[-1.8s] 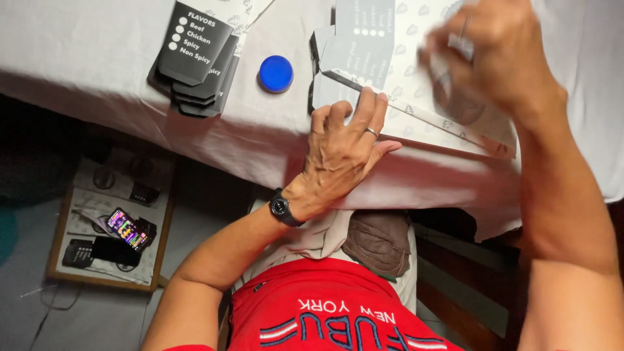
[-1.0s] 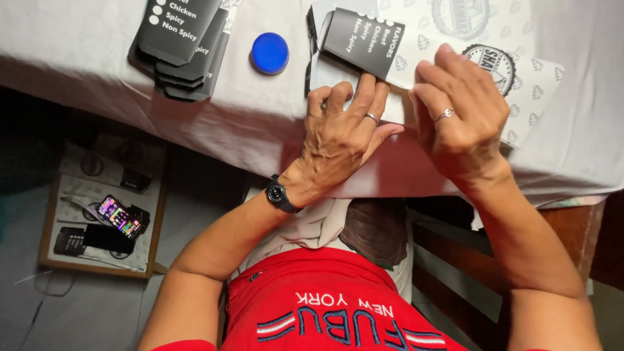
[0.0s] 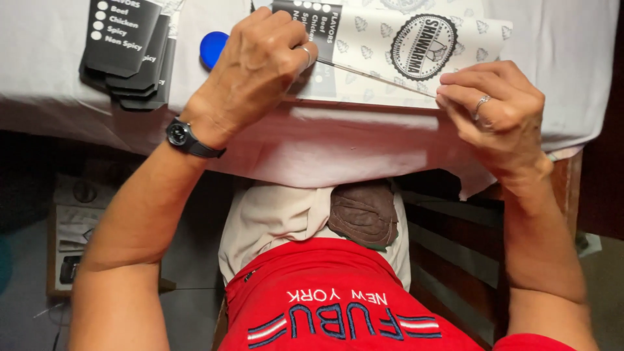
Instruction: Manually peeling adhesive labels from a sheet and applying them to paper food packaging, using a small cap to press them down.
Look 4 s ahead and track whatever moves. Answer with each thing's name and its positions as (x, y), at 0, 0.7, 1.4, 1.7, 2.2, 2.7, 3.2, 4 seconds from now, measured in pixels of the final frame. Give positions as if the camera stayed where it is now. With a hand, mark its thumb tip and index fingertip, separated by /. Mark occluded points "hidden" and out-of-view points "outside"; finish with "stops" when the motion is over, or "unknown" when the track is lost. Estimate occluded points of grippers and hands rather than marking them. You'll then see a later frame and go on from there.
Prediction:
small blue-capped jar: (213, 50) (213, 50) (213, 50) (213, 50) (213, 50) (259, 27) (276, 15) (274, 16)
printed shawarma paper wrapper: (385, 51) (390, 48) (390, 48) (389, 48) (389, 43) (441, 43) (391, 54) (379, 58)
left hand: (293, 39)/(288, 67) (308, 29)/(301, 65) (325, 40)/(315, 68) (333, 53)/(333, 71) (385, 130)/(369, 57) (369, 125)/(381, 79) (360, 118)/(379, 78) (365, 128)/(376, 73)
right hand: (435, 88)/(440, 89) (469, 77)/(465, 89) (476, 81)/(475, 92) (461, 92)/(467, 94) (459, 90)/(451, 86) (246, 33)/(244, 30) (283, 19)/(255, 11) (298, 25)/(263, 22)

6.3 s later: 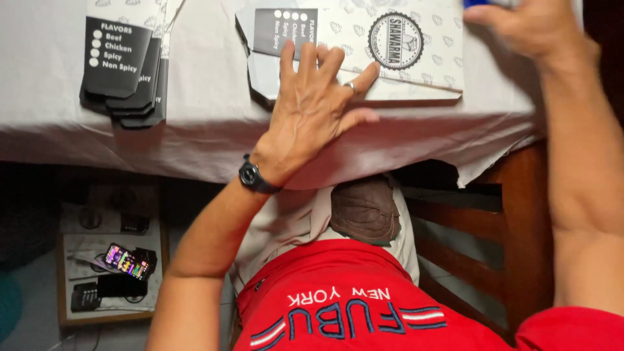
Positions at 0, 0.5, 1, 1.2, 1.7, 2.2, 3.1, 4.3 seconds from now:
printed shawarma paper wrapper: (361, 49) (360, 55) hidden hidden hidden (118, 90) stops
printed shawarma paper wrapper: outside outside outside outside outside outside (354, 62) (353, 63)
left hand: (376, 116)/(373, 63) (333, 47)/(379, 50) (299, 41)/(337, 18) (295, 49)/(317, 22) unknown

